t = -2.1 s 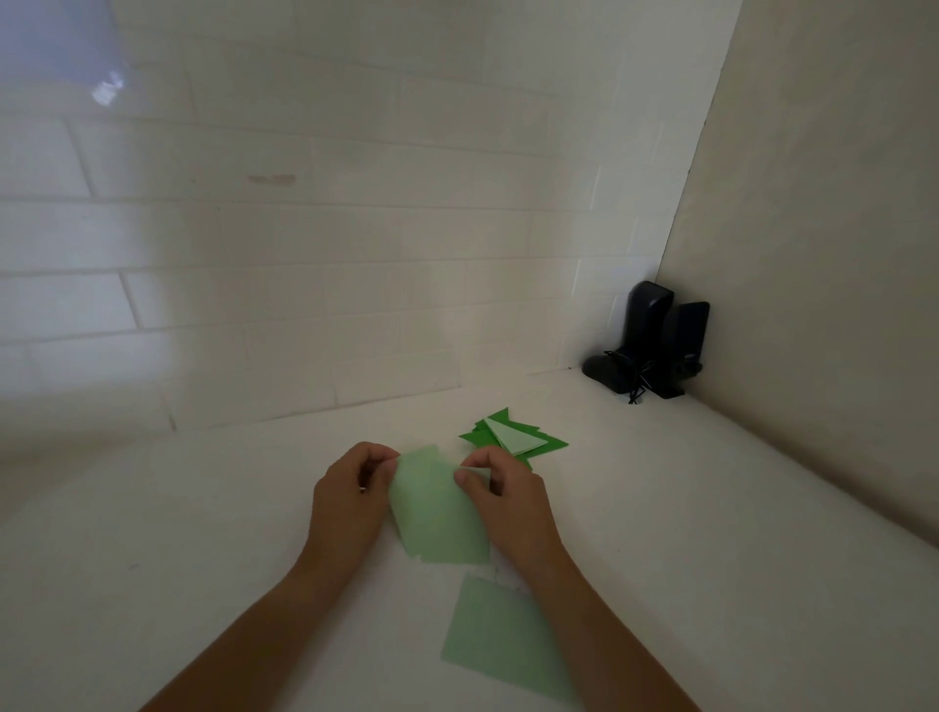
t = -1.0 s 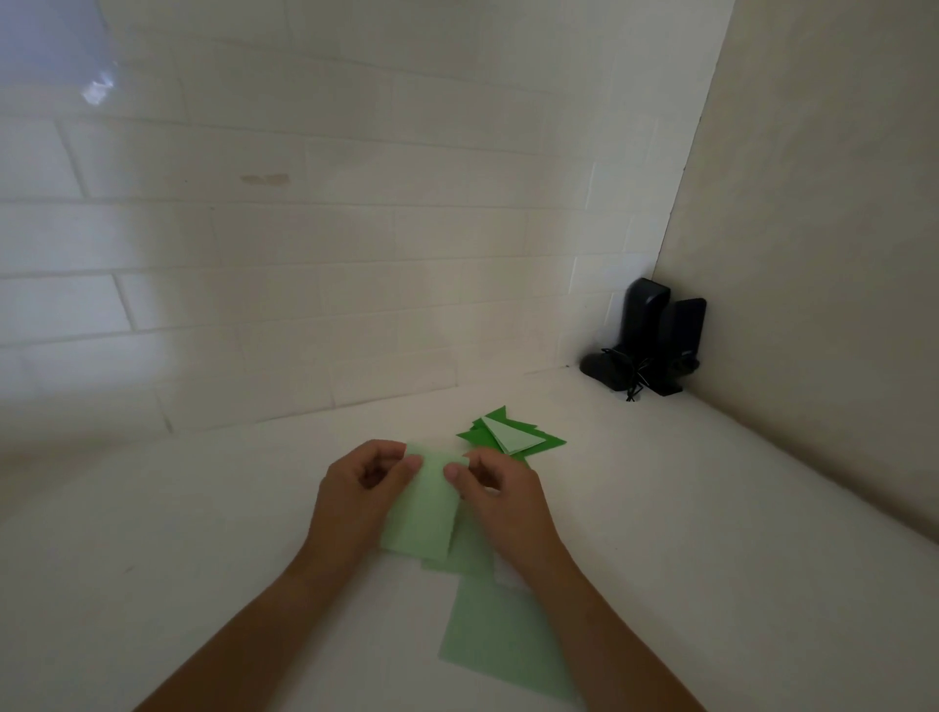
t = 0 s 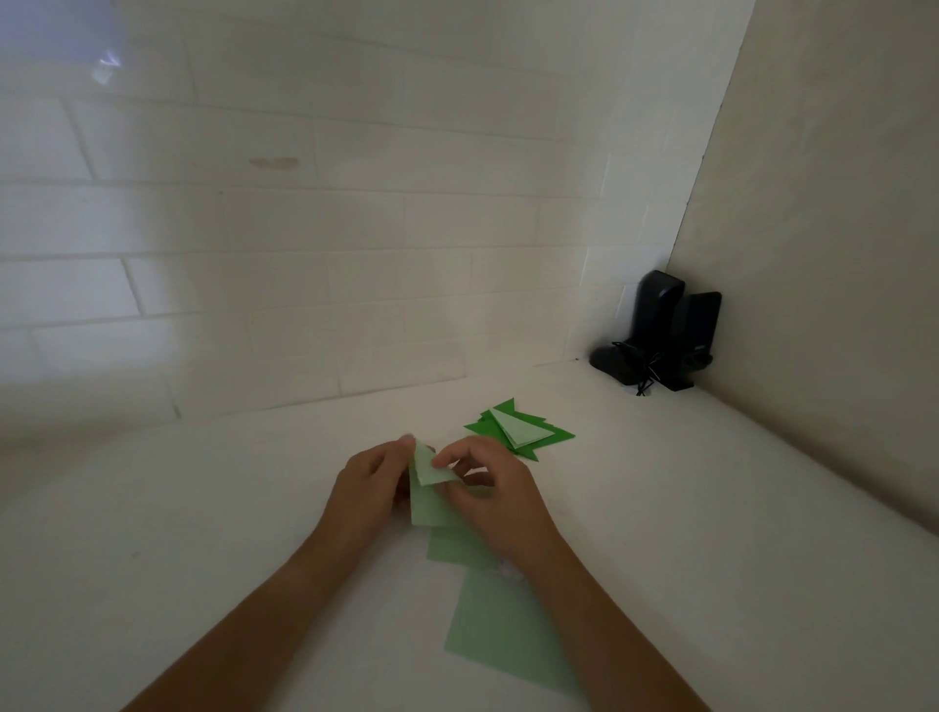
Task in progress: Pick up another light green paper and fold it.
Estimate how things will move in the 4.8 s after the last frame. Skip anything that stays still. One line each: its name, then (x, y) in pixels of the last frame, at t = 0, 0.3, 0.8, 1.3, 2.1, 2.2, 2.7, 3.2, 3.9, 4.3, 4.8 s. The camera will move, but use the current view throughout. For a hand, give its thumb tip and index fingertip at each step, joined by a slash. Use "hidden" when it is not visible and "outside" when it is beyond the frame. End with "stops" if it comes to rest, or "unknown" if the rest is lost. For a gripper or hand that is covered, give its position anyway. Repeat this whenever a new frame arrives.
light green folding paper: (430, 489) (427, 487) (425, 490) (398, 465) (430, 448) (432, 448) (414, 447) (415, 448) (423, 480) (428, 486) (429, 491)
left hand: (412, 438)/(432, 464) (431, 465)/(425, 447) (421, 469)/(413, 483) (419, 462)/(422, 463) (426, 456)/(425, 460) (420, 449)/(425, 452) (400, 455)/(384, 418) (404, 456)/(395, 419) (425, 463)/(437, 446) (432, 468)/(440, 449) (432, 470)/(440, 464)
right hand: (443, 479)/(438, 465) (441, 474)/(435, 458) (457, 471)/(443, 428) (445, 470)/(448, 467) (453, 464)/(458, 471) (451, 468)/(455, 473) (442, 479)/(444, 470) (447, 469)/(444, 477) (449, 467)/(450, 478) (454, 461)/(455, 471) (451, 465)/(455, 470)

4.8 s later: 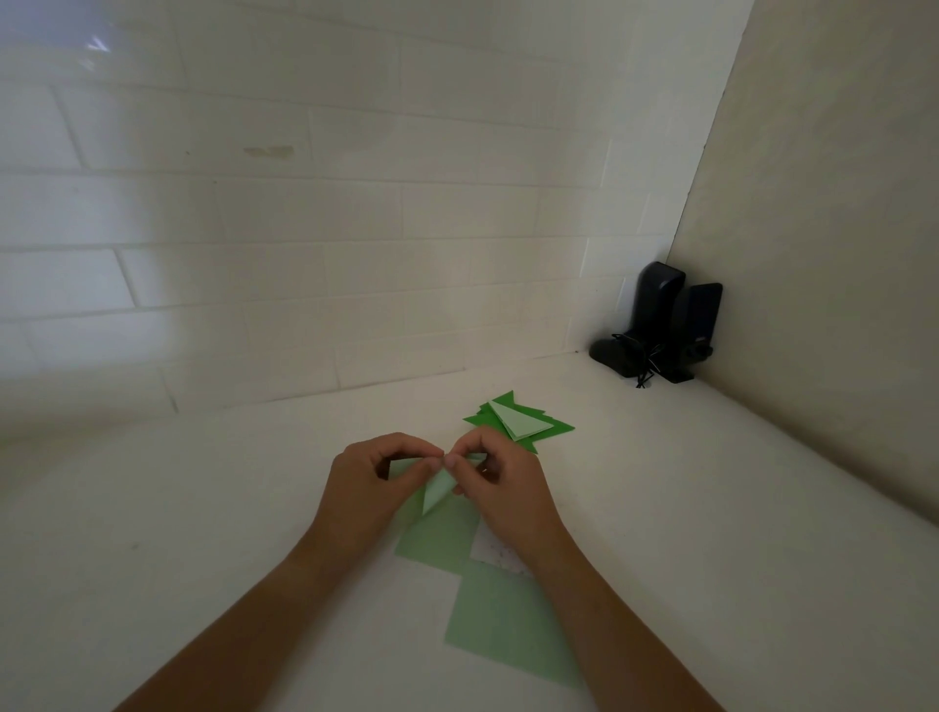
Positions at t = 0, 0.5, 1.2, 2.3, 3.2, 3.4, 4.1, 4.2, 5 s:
right hand: (450, 457)/(454, 462) (457, 449)/(458, 453) (457, 447)/(453, 460) (460, 443)/(462, 469) (453, 449)/(469, 480) (455, 448)/(468, 480) (455, 444)/(463, 478) (453, 445)/(463, 479) (457, 446)/(472, 478)

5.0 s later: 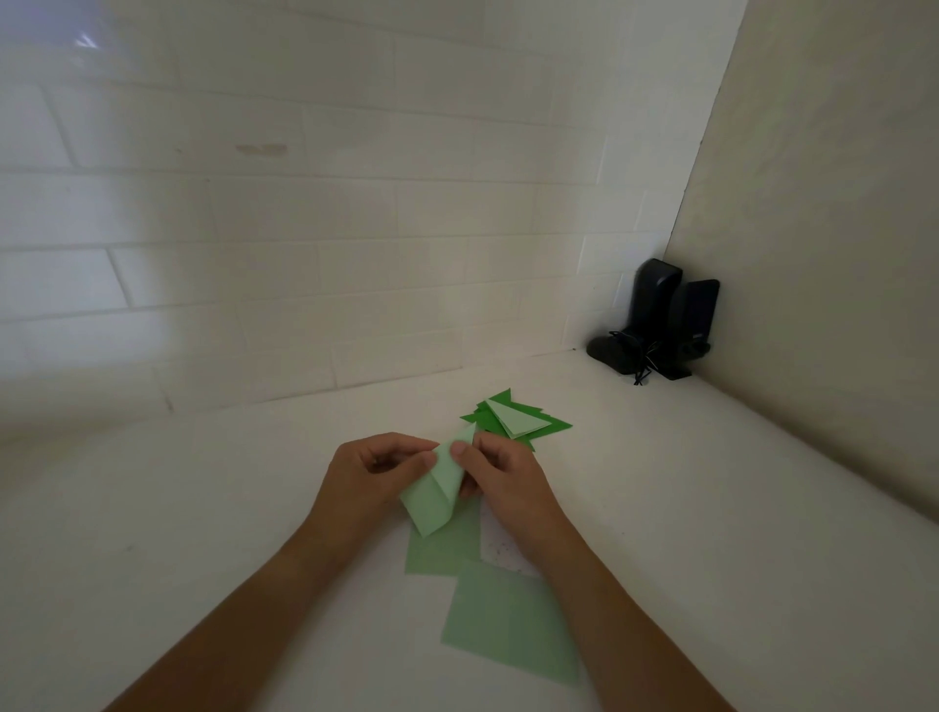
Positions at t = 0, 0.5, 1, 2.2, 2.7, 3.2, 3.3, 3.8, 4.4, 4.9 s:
light green folding paper: (436, 484) (437, 483) (437, 477) (434, 459) (427, 487) (436, 512) (439, 518) (441, 518) (444, 514) (439, 485)
left hand: (430, 458)/(438, 449) (429, 457)/(438, 449) (419, 451)/(429, 445) (416, 449)/(417, 442) (417, 442)/(411, 463) (432, 453)/(421, 471) (433, 456)/(426, 472) (426, 453)/(429, 473) (429, 450)/(427, 473) (423, 456)/(425, 464)
right hand: (454, 444)/(469, 476) (455, 443)/(470, 478) (454, 442)/(461, 475) (452, 446)/(454, 465) (435, 462)/(438, 480) (432, 464)/(433, 479) (430, 463)/(432, 478) (433, 466)/(432, 478) (434, 463)/(440, 479) (446, 453)/(449, 469)

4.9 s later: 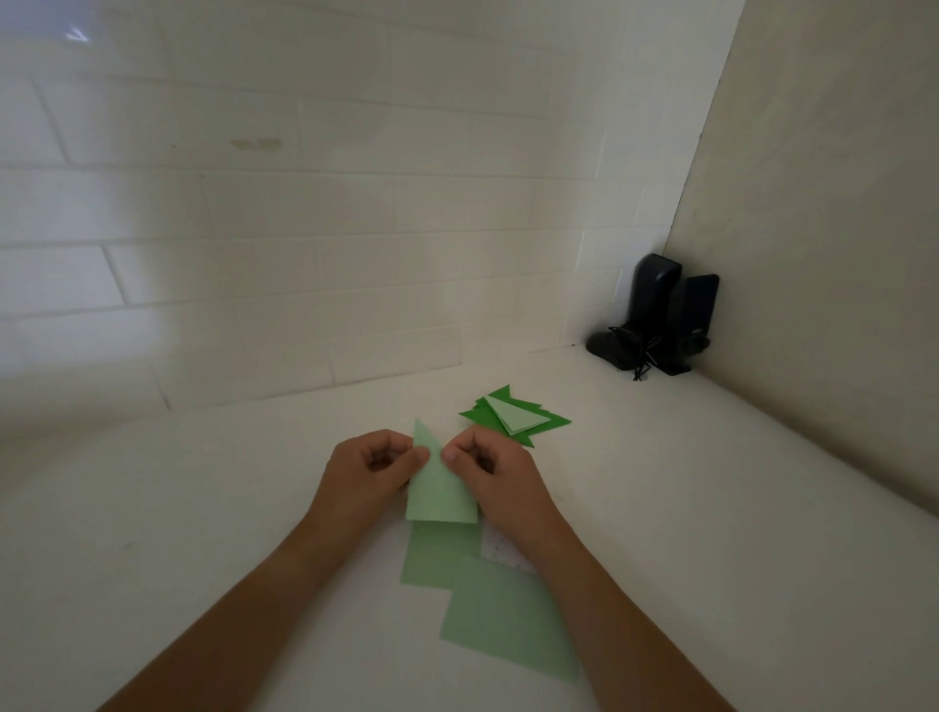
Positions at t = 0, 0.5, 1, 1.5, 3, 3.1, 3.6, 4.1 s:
light green folding paper: (437, 482) (428, 464) (445, 492) (445, 455) (440, 462) (441, 461) (438, 469) (447, 472)
left hand: (422, 453)/(423, 461) (419, 448)/(419, 460) (424, 456)/(430, 454) (428, 461)/(421, 465) (393, 452)/(413, 450) (390, 437)/(411, 444) (417, 450)/(407, 448) (427, 452)/(420, 448)
right hand: (444, 449)/(448, 465) (444, 448)/(445, 461) (455, 456)/(461, 469) (443, 450)/(450, 438) (468, 457)/(448, 447) (470, 457)/(450, 451) (471, 462)/(457, 447) (451, 440)/(444, 463)

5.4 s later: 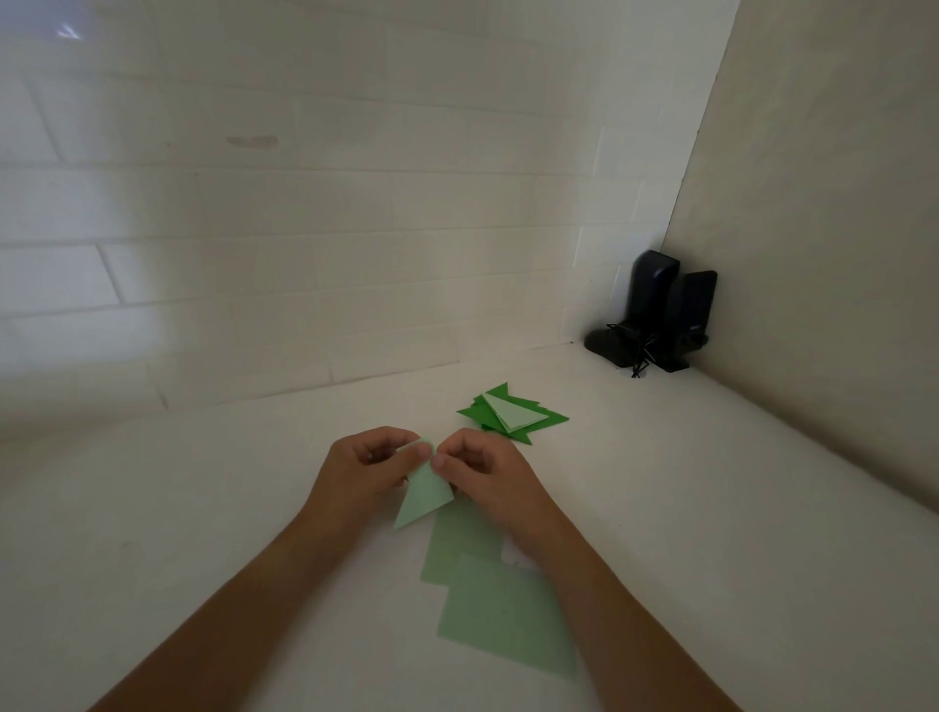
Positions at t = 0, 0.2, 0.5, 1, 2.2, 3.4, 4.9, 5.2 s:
light green folding paper: (424, 489) (424, 489) (434, 497) (425, 479) (421, 458) (448, 453) (434, 478) (433, 482)
left hand: (425, 450)/(426, 452) (430, 450)/(431, 453) (439, 467)/(430, 456) (425, 455)/(407, 479) (421, 446)/(416, 467) (425, 456)/(429, 465) (426, 454)/(431, 440) (436, 463)/(432, 446)
right hand: (435, 456)/(436, 467) (438, 454)/(438, 467) (448, 448)/(449, 462) (449, 447)/(449, 459) (444, 449)/(444, 463) (457, 435)/(472, 458) (445, 445)/(444, 459) (444, 449)/(442, 461)

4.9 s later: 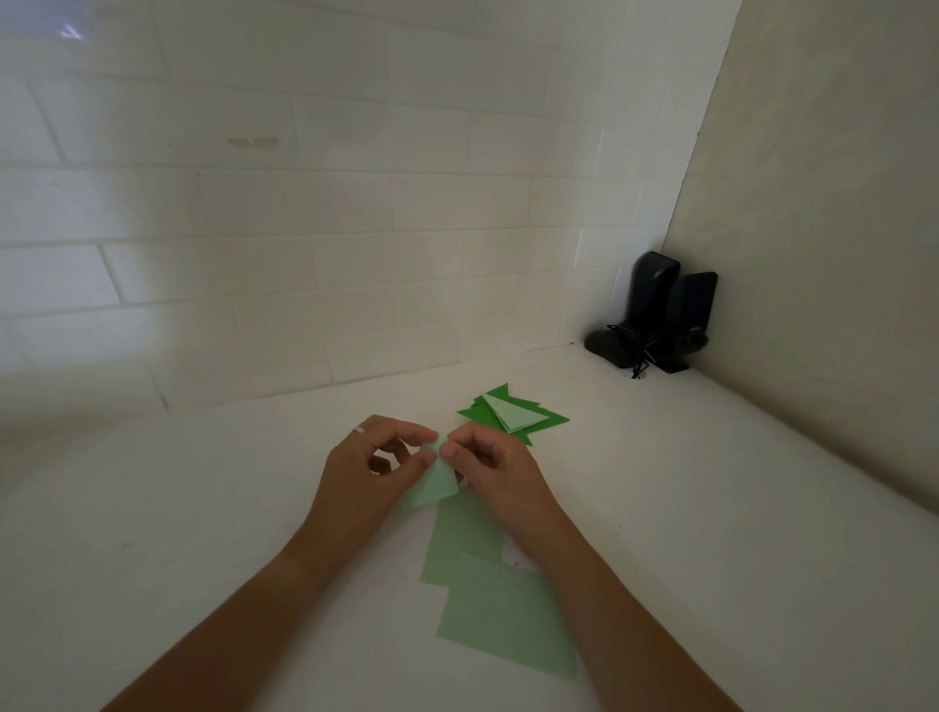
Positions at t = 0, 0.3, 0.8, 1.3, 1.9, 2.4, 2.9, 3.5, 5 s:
left hand: (426, 455)/(431, 441) (436, 464)/(432, 446) (435, 465)/(439, 446) (422, 452)/(424, 436) (427, 461)/(425, 454) (433, 463)/(432, 465) (427, 461)/(435, 472) (422, 449)/(428, 455) (420, 448)/(419, 453)

